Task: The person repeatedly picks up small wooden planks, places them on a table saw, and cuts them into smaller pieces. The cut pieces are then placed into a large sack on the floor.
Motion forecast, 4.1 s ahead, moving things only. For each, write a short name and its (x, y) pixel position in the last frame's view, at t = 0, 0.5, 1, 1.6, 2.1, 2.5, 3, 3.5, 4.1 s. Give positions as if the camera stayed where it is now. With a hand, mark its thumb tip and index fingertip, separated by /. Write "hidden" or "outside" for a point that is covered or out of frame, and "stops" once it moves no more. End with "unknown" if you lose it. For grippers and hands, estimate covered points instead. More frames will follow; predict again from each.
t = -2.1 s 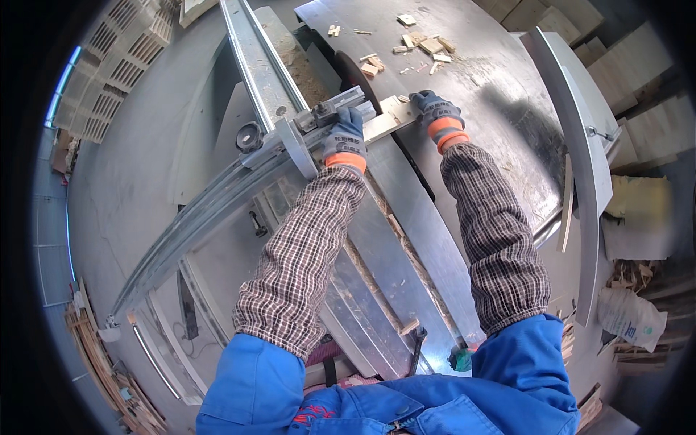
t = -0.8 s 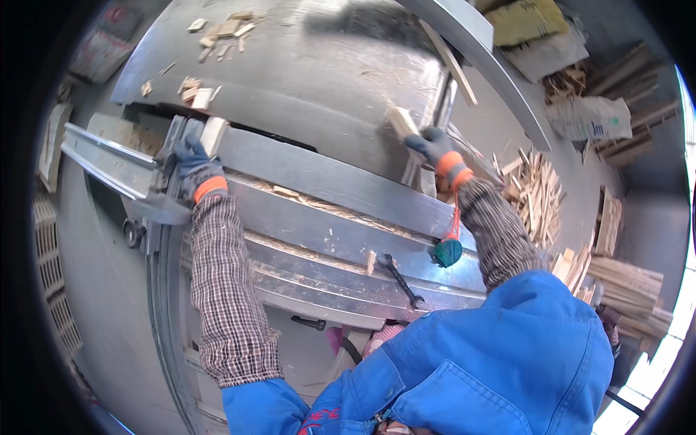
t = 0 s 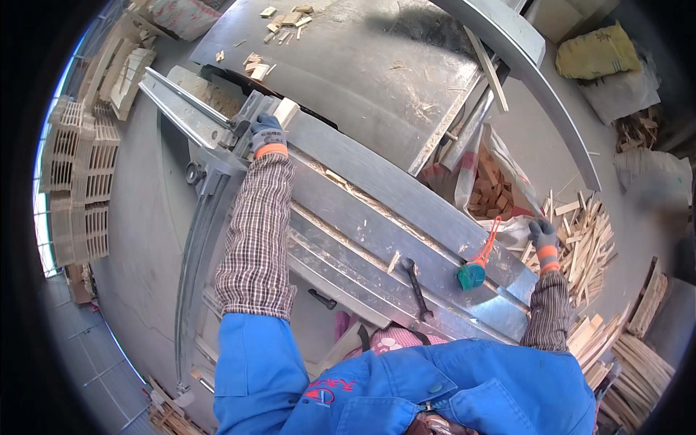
short pale wooden plank: (282, 116) (349, 167) (472, 368) (561, 413) (570, 396) (585, 384) (585, 399) stops
short smooth wooden block: hidden (538, 332) (538, 332) (538, 332) (538, 332) (538, 332) (536, 323) (533, 318) (526, 319)
metal sliding saw table with fence: (364, 223) (381, 213) stops
left hand: (269, 131)/(265, 126) (334, 165)/(336, 153) (410, 290)/(415, 277) (392, 325)/(389, 321) (446, 344)/(441, 339) (454, 356)/(449, 353) (449, 367)/(445, 361) (404, 357)/(401, 351) (422, 346)/(419, 341)
right hand: (530, 220)/(531, 220) (482, 237)/(481, 225) (453, 336)/(448, 323) (552, 399)/(549, 395) (561, 387)/(559, 385) (573, 379)/(574, 380) (529, 343)/(547, 327) (522, 338)/(547, 322) (548, 378)/(563, 373)

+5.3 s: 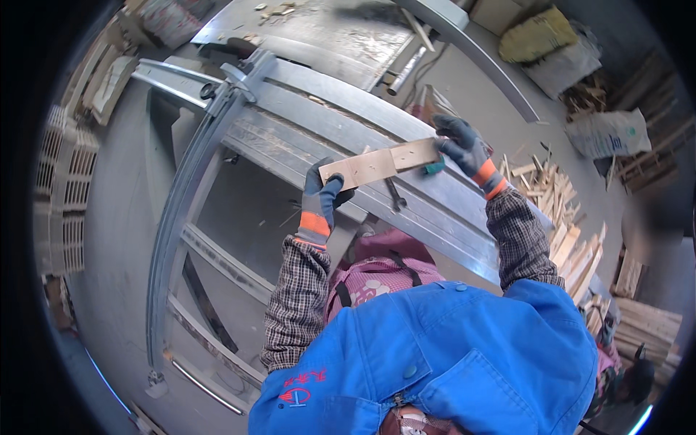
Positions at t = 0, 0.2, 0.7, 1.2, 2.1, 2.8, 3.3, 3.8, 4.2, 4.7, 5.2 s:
short layered tan plank: (378, 164) (346, 138) (300, 65) (278, 66) (272, 56) (255, 53) (258, 55) (267, 55) (280, 66) (280, 70) (340, 72)
small square wood offcut: hidden hidden hidden hidden hidden (271, 47) (271, 47) (301, 45) (445, 105) hidden hidden
metal sliding saw table with fence: (343, 136) (343, 136) (343, 136) (335, 154) (326, 145) (309, 129) (316, 127) (321, 130) (344, 146) (353, 142) (353, 142)
left hand: (338, 174)/(330, 159) (311, 158)/(303, 148) (291, 102)/(268, 88) (281, 90)/(256, 73) (273, 81)/(252, 60) (259, 74)/(239, 60) (263, 76)/(241, 62) (270, 79)/(248, 61) (273, 91)/(258, 70) (267, 93)/(259, 84) (332, 85)/(329, 85)
right hand: (432, 150)/(431, 123) (399, 113)/(393, 114) (328, 46)/(329, 50) (288, 60)/(293, 54) (310, 66)/(309, 64) (318, 63)/(317, 62) (292, 50)/(281, 40) (310, 55)/(307, 45) (448, 120)/(452, 105) (466, 137)/(473, 125) (401, 127)/(402, 118)

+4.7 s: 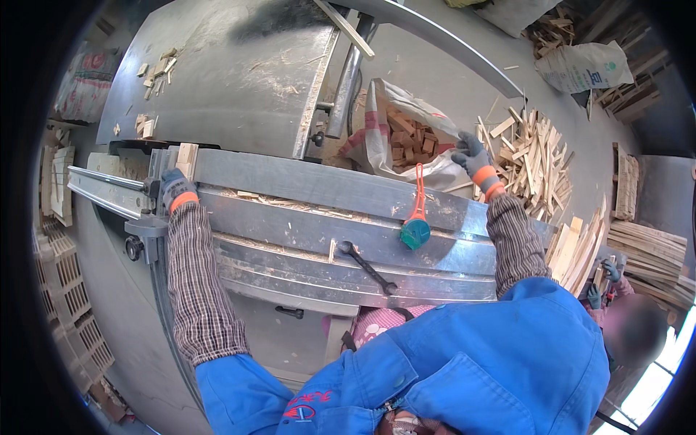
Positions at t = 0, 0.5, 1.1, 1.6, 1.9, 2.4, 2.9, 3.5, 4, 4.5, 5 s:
short layered tan plank: (186, 165) (253, 214) (484, 353) (573, 316) (581, 302) (591, 274) (600, 297) (600, 297) (600, 297) hidden hidden
long wooden plank: hidden hidden (585, 294) (585, 294) (585, 294) (585, 294) (579, 292) (591, 278) (583, 279) (612, 321) (493, 363)
left hand: (190, 182)/(175, 173) (256, 189)/(253, 176) (431, 308)/(429, 291) (317, 343)/(313, 348) (340, 358)/(337, 354) (387, 373)/(386, 376) (404, 361)/(401, 360) (375, 377)/(373, 381) (370, 378)/(368, 380) (363, 362)/(358, 355) (365, 380)/(362, 367)
right hand: (453, 157)/(459, 135) (375, 221)/(372, 199) (470, 332)/(462, 323) (569, 323)/(565, 323) (578, 307)/(573, 308) (573, 286)/(575, 283) (557, 305)/(564, 295) (574, 267)/(589, 255) (573, 286)/(575, 281) (613, 318)/(608, 305) (504, 331)/(452, 316)

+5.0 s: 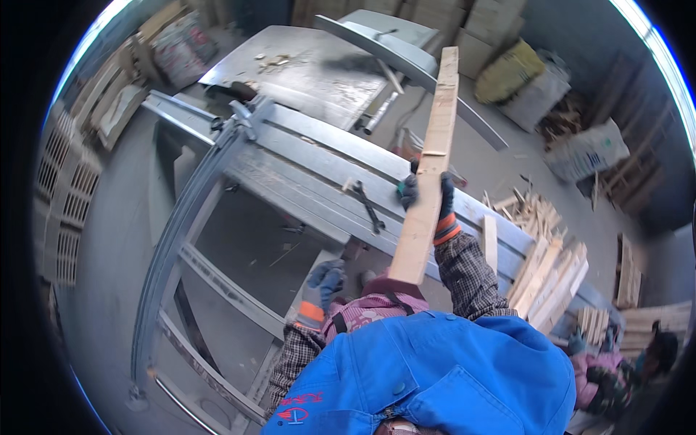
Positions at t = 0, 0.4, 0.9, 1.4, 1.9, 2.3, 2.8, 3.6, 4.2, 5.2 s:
long wooden plank: (434, 163) (326, 136) (311, 136) (311, 95) (299, 86) (296, 91) (298, 88) (311, 73) (331, 77) (299, 95)
short tan cut plank: hidden hidden hidden hidden hidden hidden hidden (276, 114) (277, 117) (316, 145)
metal sliding saw table with fence: (326, 174) (326, 174) (326, 174) (326, 174) (333, 193) (334, 192) (331, 187) (325, 177) stops
left hand: (334, 271)/(337, 262) (327, 243)/(325, 231) (292, 217)/(283, 207) (282, 165)/(266, 155) (283, 129)/(263, 117) (274, 129)/(261, 113) (276, 131)/(261, 114) (272, 128)/(260, 113) (272, 133)/(267, 119) (338, 134)/(325, 129)
right hand: (448, 175)/(412, 162) (333, 155)/(311, 158) (314, 158)/(319, 167) (307, 104)/(308, 111) (288, 113)/(296, 118) (312, 97)/(299, 87) (311, 97)/(298, 90) (307, 95)/(295, 86) (337, 98)/(322, 89) (293, 117)/(280, 104)

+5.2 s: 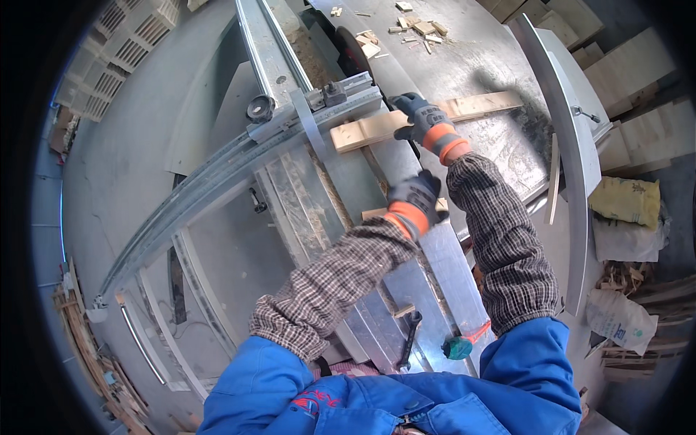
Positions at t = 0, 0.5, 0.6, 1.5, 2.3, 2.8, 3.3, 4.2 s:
long wooden plank: (427, 117) (419, 111) (416, 109) (419, 108) (439, 131) (444, 134) (445, 135) (437, 127)
left hand: (443, 214)/(431, 188) (384, 142)/(360, 101) (380, 138)/(356, 96) (375, 135)/(358, 95) (380, 166)/(360, 130) (376, 167)/(364, 136) (379, 162)/(360, 132) (378, 166)/(373, 147)
right hand: (399, 136)/(391, 102) (440, 119)/(429, 96) (437, 116)/(427, 92) (440, 116)/(429, 93) (470, 139)/(465, 116) (469, 143)/(464, 120) (468, 144)/(464, 120) (468, 141)/(469, 116)

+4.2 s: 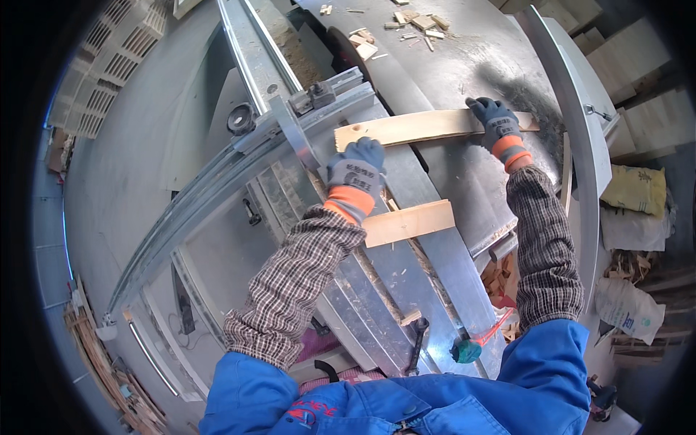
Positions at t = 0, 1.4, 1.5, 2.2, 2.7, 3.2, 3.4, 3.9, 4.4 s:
long wooden plank: (437, 124) (413, 94) (412, 94) (468, 104) (485, 133) (468, 126) (462, 121) (398, 116) (395, 111)
short split-edged cut plank: hidden hidden hidden (373, 112) (371, 114) (366, 115) (363, 127) (405, 190) (398, 199)
left hand: (376, 169)/(370, 150) (369, 132)/(346, 91) (369, 131)/(346, 89) (370, 132)/(345, 88) (361, 140)/(354, 101) (355, 130)/(349, 112) (362, 132)/(359, 124) (410, 200)/(391, 173) (363, 138)/(348, 91)
right hand: (471, 137)/(470, 110) (437, 102)/(422, 76) (439, 102)/(423, 75) (465, 122)/(454, 92) (480, 150)/(472, 119) (505, 136)/(494, 103) (485, 117)/(471, 99) (415, 125)/(406, 95) (416, 117)/(411, 94)

